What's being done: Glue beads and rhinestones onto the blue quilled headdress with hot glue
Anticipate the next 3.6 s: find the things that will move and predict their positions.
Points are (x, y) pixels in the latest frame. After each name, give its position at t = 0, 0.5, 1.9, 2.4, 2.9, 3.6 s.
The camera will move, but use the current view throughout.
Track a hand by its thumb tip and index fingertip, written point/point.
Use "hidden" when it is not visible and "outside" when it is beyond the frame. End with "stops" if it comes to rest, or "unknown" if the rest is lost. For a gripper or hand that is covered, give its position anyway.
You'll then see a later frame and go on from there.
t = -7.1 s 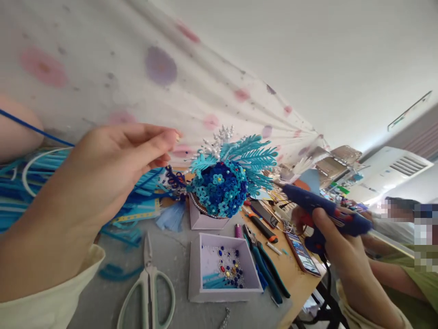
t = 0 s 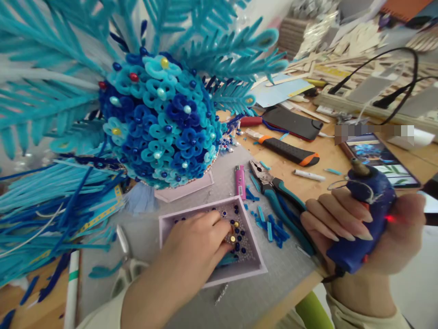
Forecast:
right hand: (427, 193)/(366, 220) (414, 186)/(363, 223) unknown

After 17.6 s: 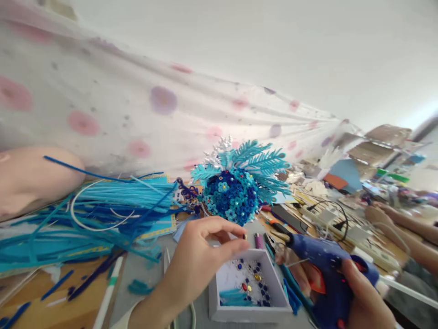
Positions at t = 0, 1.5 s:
small gold bead: (245, 237) (254, 248)
left hand: (247, 243)/(248, 239) (260, 255)/(253, 245)

